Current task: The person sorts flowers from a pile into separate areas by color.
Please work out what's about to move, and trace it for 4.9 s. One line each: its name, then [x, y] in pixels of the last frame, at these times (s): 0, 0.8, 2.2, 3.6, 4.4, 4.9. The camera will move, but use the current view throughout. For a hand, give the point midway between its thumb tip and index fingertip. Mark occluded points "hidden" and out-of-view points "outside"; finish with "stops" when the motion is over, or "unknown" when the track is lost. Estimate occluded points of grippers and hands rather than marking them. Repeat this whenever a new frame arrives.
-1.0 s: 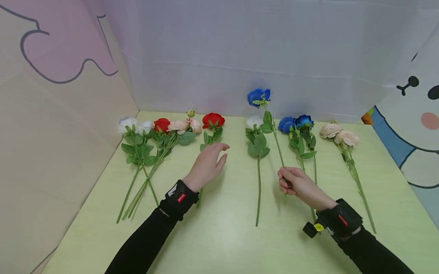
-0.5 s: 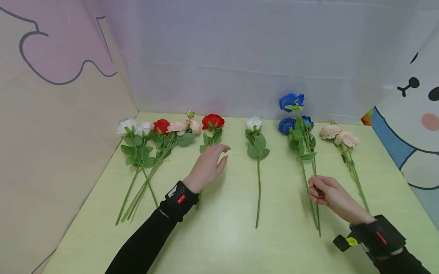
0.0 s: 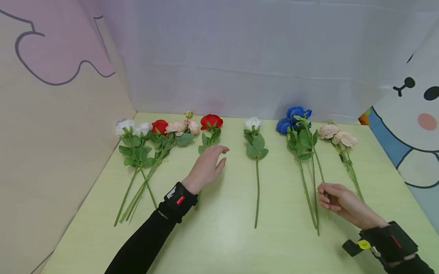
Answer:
blue rose: [311, 146] [313, 150] [307, 152] [302, 152] stops
left hand: [227, 155] [227, 157] [225, 158] [225, 159] [218, 158] [203, 156]
right hand: [321, 190] [320, 194] [305, 171] [303, 170] [303, 165] [284, 153]

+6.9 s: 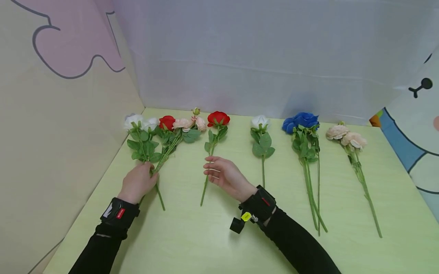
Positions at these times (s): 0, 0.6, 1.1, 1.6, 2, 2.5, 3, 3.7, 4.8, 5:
pink flower stem with bud: [171, 148] [171, 147] [171, 148] [170, 147] [169, 142] [170, 133] [193, 125] [241, 119] [262, 131] [261, 131]
left hand: [154, 171] [154, 174] [154, 174] [153, 170] [153, 164] [155, 158] [179, 151] [227, 148] [247, 162] [248, 163]
right hand: [206, 162] [205, 164] [206, 164] [206, 164] [208, 164] [213, 163] [226, 159] [243, 145] [248, 142] [247, 143]

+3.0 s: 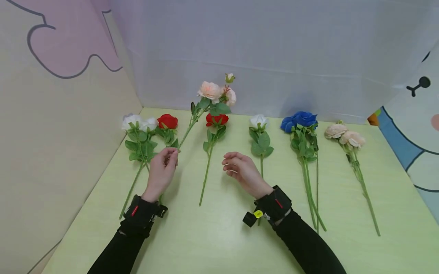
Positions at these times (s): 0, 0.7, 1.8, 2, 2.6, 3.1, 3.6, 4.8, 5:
pink flower stem with bud: [191, 126] [239, 119] [261, 131] [260, 131] [258, 131] [260, 135] [275, 132] [354, 151] [353, 155]
left hand: [178, 152] [226, 148] [246, 162] [247, 163] [249, 167] [243, 163] [223, 153] [209, 151] [209, 152]
right hand: [225, 159] [242, 145] [246, 142] [246, 143] [246, 145] [250, 147] [269, 150] [354, 170] [351, 175]

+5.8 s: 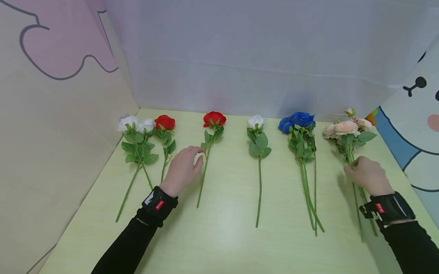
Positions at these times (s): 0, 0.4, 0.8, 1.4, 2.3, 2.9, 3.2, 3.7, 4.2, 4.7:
left hand: [202, 154] [198, 153] [194, 152] [185, 152] [159, 162] [162, 168] [164, 172] [163, 178] stops
right hand: [349, 170] [348, 157] [333, 153] [298, 150] [241, 146] [220, 153] [216, 157] [211, 160] stops

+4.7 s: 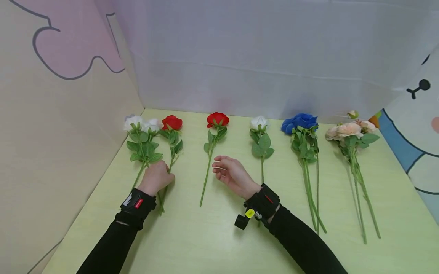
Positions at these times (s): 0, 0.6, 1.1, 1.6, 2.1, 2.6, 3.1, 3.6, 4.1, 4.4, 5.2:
red rose: [174, 155] [178, 156] [179, 157] [180, 155] [190, 144] [207, 139] [211, 149] [208, 152] [210, 152] [210, 152] [206, 151]
left hand: [165, 176] [174, 171] [177, 167] [178, 168] [188, 159] [205, 156] [208, 164] [208, 167] [210, 171] [208, 170] [204, 169]
right hand: [215, 161] [214, 162] [215, 162] [220, 159] [237, 150] [252, 149] [252, 151] [250, 152] [249, 158] [257, 165] [256, 166]

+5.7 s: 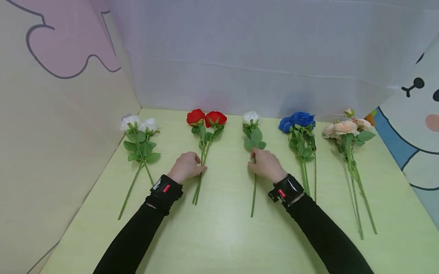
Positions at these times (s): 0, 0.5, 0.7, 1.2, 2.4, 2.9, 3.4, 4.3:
white rose: [141, 161] [141, 161] [141, 161] [141, 161] [141, 161] [139, 161] [141, 159] [151, 143]
left hand: [202, 167] [190, 155] [181, 153] [155, 159] [146, 177] [147, 176] [149, 172] [157, 161]
right hand: [250, 161] [237, 156] [230, 157] [217, 156] [195, 165] [196, 168] [206, 164] [229, 158]

